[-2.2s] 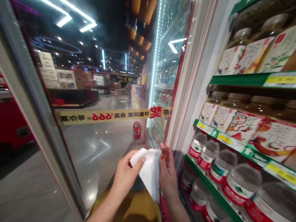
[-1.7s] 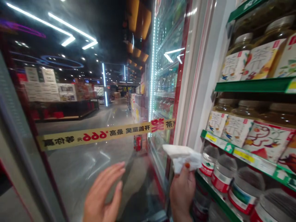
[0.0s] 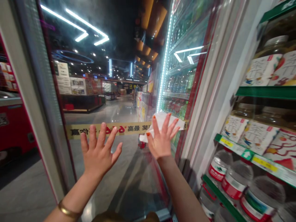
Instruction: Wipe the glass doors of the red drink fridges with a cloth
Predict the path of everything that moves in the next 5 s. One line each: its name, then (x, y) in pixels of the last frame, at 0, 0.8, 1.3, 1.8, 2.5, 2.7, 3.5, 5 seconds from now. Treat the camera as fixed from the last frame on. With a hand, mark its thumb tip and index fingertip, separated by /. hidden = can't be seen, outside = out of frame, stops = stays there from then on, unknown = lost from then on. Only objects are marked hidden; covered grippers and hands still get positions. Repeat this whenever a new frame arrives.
white wiping cloth: (163, 125) (169, 127) (158, 119) (148, 117) (132, 129) (149, 118) (139, 135) (152, 151)
glass fridge door with yellow strip: (129, 129) (130, 129) (128, 129) (121, 129) (124, 130) (125, 129) (129, 129) (132, 129)
left hand: (120, 142)/(116, 129) (119, 145)/(116, 131) (104, 146)/(99, 133) (102, 151)/(90, 134) (115, 149)/(88, 132) (116, 150)/(88, 132) (118, 136)/(112, 119) (119, 136)/(116, 120)
right hand: (146, 135)/(151, 120) (150, 131)/(156, 116) (138, 128)/(140, 111) (129, 128)/(128, 110) (116, 143)/(107, 129) (129, 128)/(130, 109) (124, 145)/(121, 129) (138, 154)/(139, 140)

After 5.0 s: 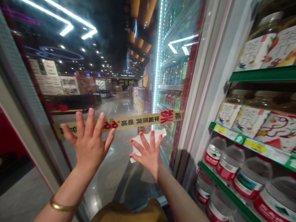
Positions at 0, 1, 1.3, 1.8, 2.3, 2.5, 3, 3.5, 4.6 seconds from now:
white wiping cloth: (148, 144) (156, 154) (150, 145) (147, 150) (151, 151) (166, 144) (166, 134) (141, 124) (101, 147)
glass fridge door with yellow strip: (123, 123) (126, 119) (126, 119) (124, 119) (123, 120) (124, 119) (128, 120) (130, 119) (136, 118)
left hand: (112, 132)/(105, 116) (127, 136)/(129, 124) (127, 142)/(131, 133) (129, 160)/(129, 151) (128, 155)/(125, 145) (129, 153)/(124, 143) (117, 154)/(113, 144) (119, 154)/(111, 144) (118, 173)/(112, 164)
right hand: (134, 148)/(134, 135) (143, 153)/(146, 144) (139, 151)/(142, 141) (138, 155)/(140, 144) (142, 154)/(142, 144) (154, 146)/(159, 135) (150, 137)/(156, 125) (125, 134)/(125, 120) (97, 158)/(82, 150)

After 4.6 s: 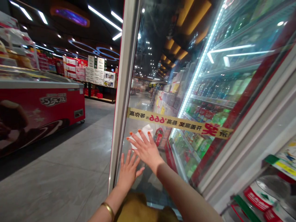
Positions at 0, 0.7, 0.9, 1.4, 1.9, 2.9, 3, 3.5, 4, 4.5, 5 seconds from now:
white wiping cloth: (141, 138) (205, 132) (172, 141) (191, 157) (196, 165) (205, 153) (207, 144) (191, 154) (198, 134) (196, 127) (198, 123)
left hand: (144, 166)/(141, 155) (145, 143)/(146, 134) (150, 139)/(152, 129) (149, 140)/(151, 130) (149, 140)/(151, 130) (149, 142)/(151, 132) (149, 143)/(151, 133) (149, 143)/(151, 133) (150, 143)/(152, 134) (154, 120)/(156, 106) (153, 122)/(155, 108)
right hand: (135, 146)/(129, 135) (174, 133)/(188, 122) (160, 145)/(162, 133) (172, 155)/(179, 144) (176, 160)/(184, 150) (184, 149)/(198, 141) (183, 143)/(197, 134) (171, 154)/(183, 146) (175, 137)/(186, 127) (177, 132)/(184, 119) (178, 128)/(184, 115)

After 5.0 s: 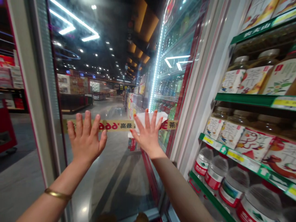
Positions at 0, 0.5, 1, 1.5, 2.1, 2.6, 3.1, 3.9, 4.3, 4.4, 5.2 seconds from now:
white wiping cloth: (150, 121) (140, 122) (126, 120) (112, 119) (122, 111) (115, 111) (127, 113) (157, 127) (142, 133) (148, 144) (162, 135)
left hand: (105, 131)/(99, 116) (105, 131)/(99, 116) (105, 133)/(98, 119) (98, 145)/(91, 134) (94, 155)/(89, 145) (94, 156)/(89, 145) (94, 157)/(89, 146) (105, 140)/(101, 126) (107, 141)/(100, 126) (108, 141)/(101, 126) (108, 144)/(102, 128)
right hand: (135, 130)/(136, 117) (128, 132)/(127, 118) (115, 132)/(109, 117) (104, 134)/(94, 117) (104, 126)/(96, 106) (98, 120)/(88, 104) (112, 121)/(105, 105) (143, 129)/(143, 116) (132, 141)/(130, 127) (137, 148)/(134, 136) (149, 138)/(158, 125)

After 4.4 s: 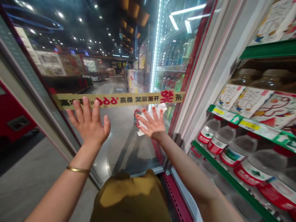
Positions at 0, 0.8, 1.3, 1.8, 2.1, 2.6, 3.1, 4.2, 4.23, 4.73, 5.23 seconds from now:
white wiping cloth: (152, 118) (167, 108) (160, 99) (151, 101) (174, 97) (169, 96) (137, 89) (127, 95) (125, 101) (144, 125) (154, 132)
glass fridge door with yellow strip: (121, 100) (126, 100) (126, 100) (126, 101) (128, 100) (125, 100) (127, 101) (120, 101) (118, 101) (122, 101) (120, 100)
left hand: (109, 117)/(98, 101) (110, 120)/(101, 104) (110, 120)/(100, 106) (110, 120)/(100, 106) (111, 120)/(100, 107) (103, 122)/(96, 109) (95, 135)/(80, 125) (101, 118)/(84, 104) (101, 118)/(84, 104) (102, 119)/(84, 104) (103, 120)/(80, 102)
right hand: (141, 123)/(137, 111) (153, 112)/(162, 99) (143, 108)/(147, 92) (136, 109)/(137, 93) (154, 99)/(165, 83) (150, 101)/(157, 85) (118, 100)/(113, 79) (118, 103)/(113, 85) (113, 110)/(104, 94) (133, 128)/(131, 117) (142, 132)/(146, 121)

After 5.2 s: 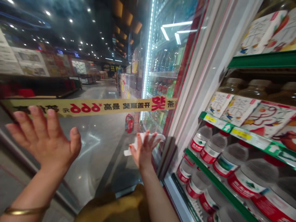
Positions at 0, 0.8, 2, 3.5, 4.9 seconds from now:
white wiping cloth: (145, 142) (126, 154) hidden (114, 79) (80, 53)
left hand: (80, 132)/(47, 110) (81, 134)/(52, 111) (81, 130)/(54, 113) (80, 129)/(51, 114) (79, 130)/(51, 115)
right hand: (131, 142)/(136, 131) (118, 155)/(125, 143) unknown

